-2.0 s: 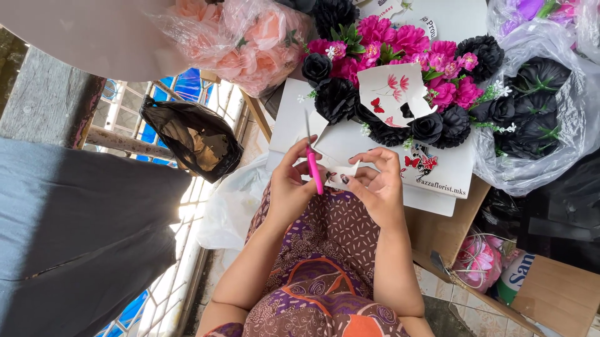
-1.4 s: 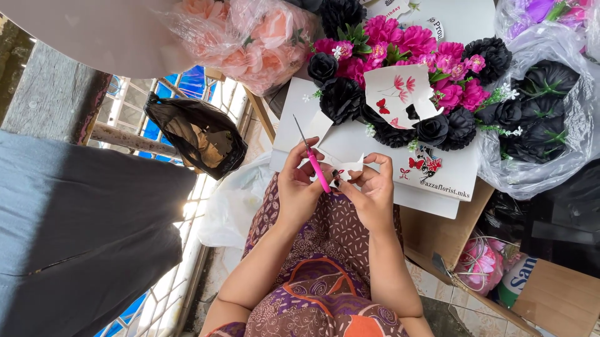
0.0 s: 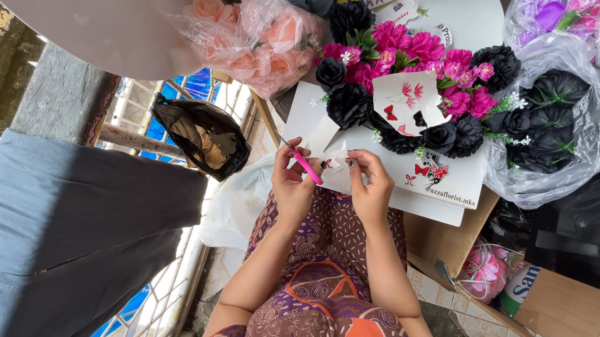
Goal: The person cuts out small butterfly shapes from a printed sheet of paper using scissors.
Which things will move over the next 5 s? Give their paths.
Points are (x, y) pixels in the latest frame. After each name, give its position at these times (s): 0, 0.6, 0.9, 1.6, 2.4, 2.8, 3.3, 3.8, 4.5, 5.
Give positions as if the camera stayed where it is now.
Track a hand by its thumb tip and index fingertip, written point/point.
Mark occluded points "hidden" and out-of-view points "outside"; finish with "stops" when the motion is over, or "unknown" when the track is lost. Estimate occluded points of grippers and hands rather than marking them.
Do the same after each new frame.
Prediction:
pink-handled scissors: (299, 158) (321, 162) (320, 164) (346, 198) (345, 196) stops
small white paper piece with red bow print: (335, 162) (348, 174) (362, 165) (364, 165) stops
left hand: (321, 165)/(300, 139) (339, 179)/(326, 143) (330, 182)/(312, 135) (340, 220)/(355, 182) (333, 218)/(355, 182) (334, 219)/(356, 184) (337, 215)/(357, 179) (332, 215)/(354, 181) stops
right hand: (352, 164)/(353, 155) (360, 176)/(358, 167) (373, 173)/(375, 160) (372, 177)/(380, 161) (370, 176)/(379, 161) (377, 176)/(385, 162) (372, 178)/(381, 166) stops

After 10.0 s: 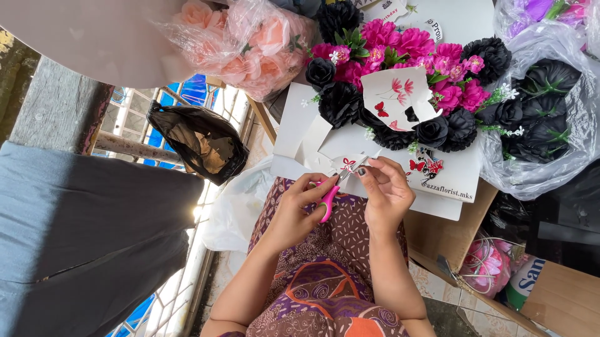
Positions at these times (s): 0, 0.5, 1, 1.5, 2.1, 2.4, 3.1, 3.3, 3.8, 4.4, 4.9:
right hand: (364, 172)/(373, 162) (373, 170)/(381, 168) (367, 172)/(387, 168) (367, 170)/(390, 167) (367, 170)/(385, 167) (367, 170)/(379, 162) (363, 172)/(368, 168) (356, 177)/(358, 168) (366, 172)/(382, 161) (365, 173)/(381, 162) (372, 170)/(389, 165)

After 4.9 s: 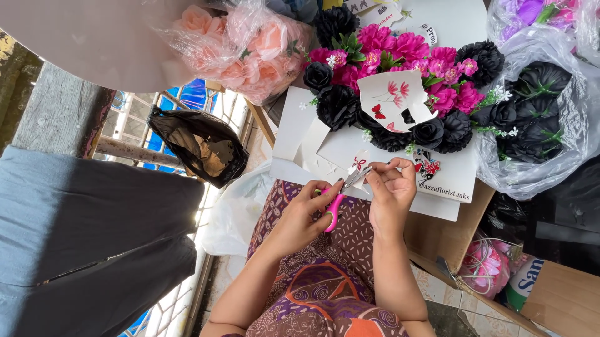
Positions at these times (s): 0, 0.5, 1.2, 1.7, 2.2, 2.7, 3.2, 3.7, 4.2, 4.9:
small white paper piece with red bow print: (359, 165) (360, 164) (361, 172) (357, 182) (356, 178) (364, 170) (361, 171) (361, 173) (362, 174) (358, 178)
left hand: (329, 215)/(342, 183) (323, 213)/(341, 183) (321, 216)/(340, 187) (319, 221)/(341, 192) (317, 219)/(338, 190) (326, 218)/(339, 189) stops
right hand: (370, 172)/(388, 166) (372, 170)/(392, 166) (367, 178)/(375, 173) (364, 186)/(360, 172) (361, 184)/(358, 170) (361, 178)/(373, 159) (369, 174)/(396, 148) (368, 178)/(395, 155) (369, 180)/(395, 157) (364, 182)/(390, 160)

